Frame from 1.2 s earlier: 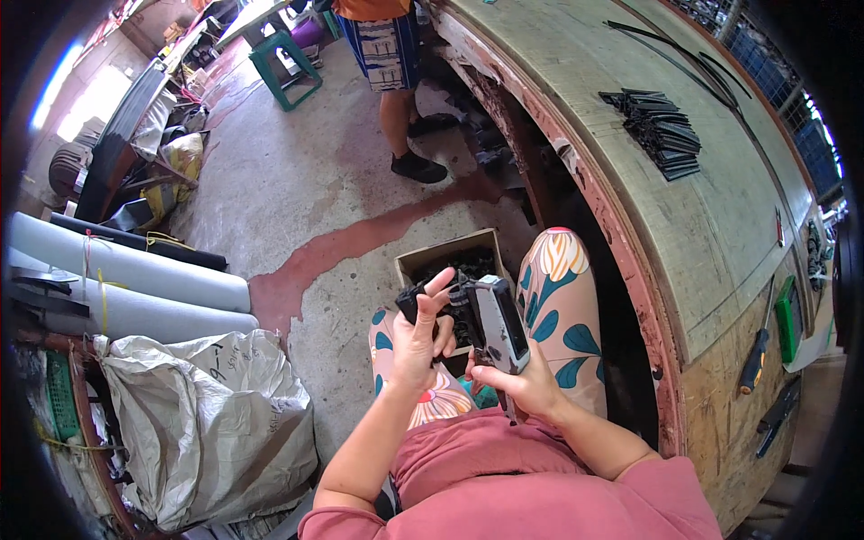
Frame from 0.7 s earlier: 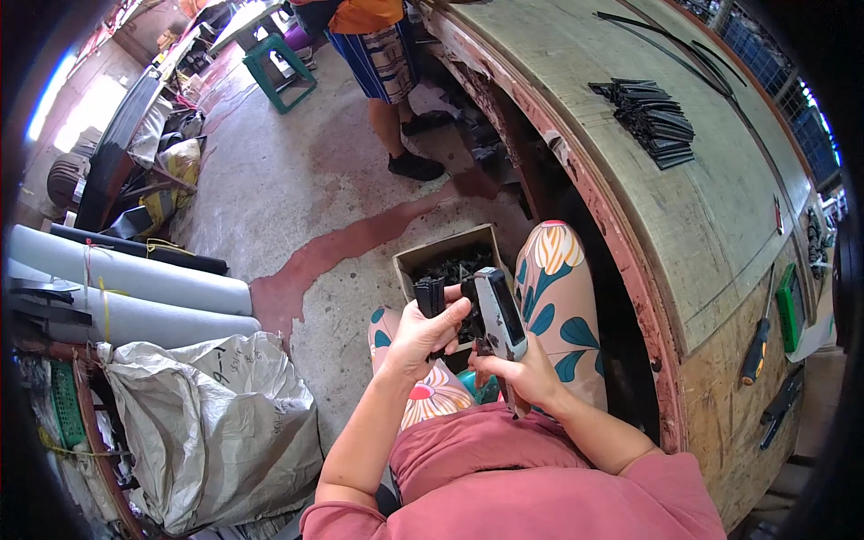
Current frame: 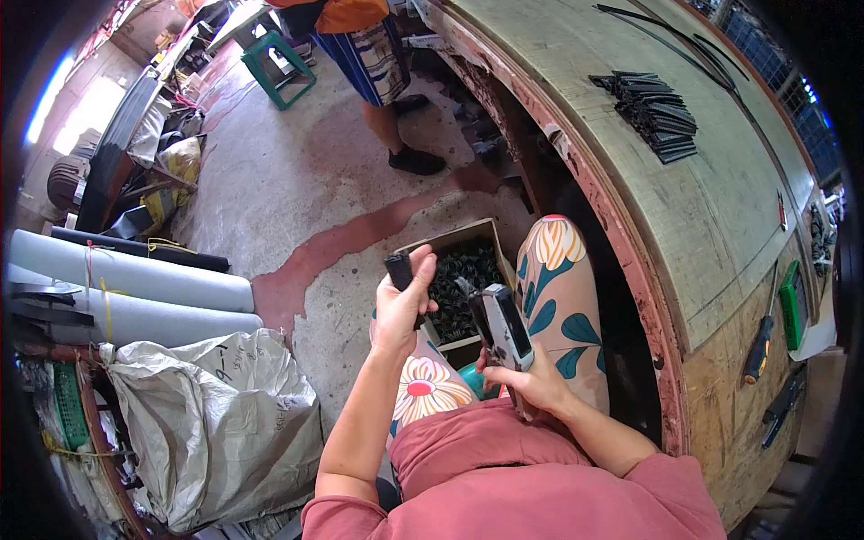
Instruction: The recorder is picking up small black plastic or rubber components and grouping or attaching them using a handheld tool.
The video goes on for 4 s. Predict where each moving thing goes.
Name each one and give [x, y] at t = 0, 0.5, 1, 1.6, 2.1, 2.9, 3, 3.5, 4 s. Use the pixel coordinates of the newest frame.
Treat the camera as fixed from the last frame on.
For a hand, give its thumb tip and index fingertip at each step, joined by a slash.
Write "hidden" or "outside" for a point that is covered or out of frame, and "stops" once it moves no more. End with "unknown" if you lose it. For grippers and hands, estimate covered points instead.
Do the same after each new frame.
grey and black plier stapler: [502, 328] [536, 283] [525, 273] [523, 274] [541, 252] [513, 291] [522, 313] [520, 320] [524, 285]
bundle of black ribbed strips: [401, 275] [441, 323] [453, 334] [456, 339] [431, 341] [411, 307] [408, 299] [419, 298] [430, 311]
black ribbed strip: hidden hidden hidden [480, 331] [489, 330] [462, 323] [462, 320] [474, 308] [479, 301]
left hand: [431, 263]/[430, 253] [465, 320]/[471, 309] [481, 335]/[485, 329] [487, 340]/[484, 330] [456, 337]/[458, 344] [456, 310]/[450, 309] [450, 302]/[447, 306] [461, 302]/[461, 305] [472, 312]/[472, 310]
right hand: [489, 371]/[485, 361] [511, 321]/[510, 312] [500, 313]/[501, 302] [498, 313]/[498, 304] [511, 295]/[511, 285] [491, 328]/[495, 309] [492, 343]/[495, 311] [487, 343]/[492, 316] [486, 321]/[492, 303]

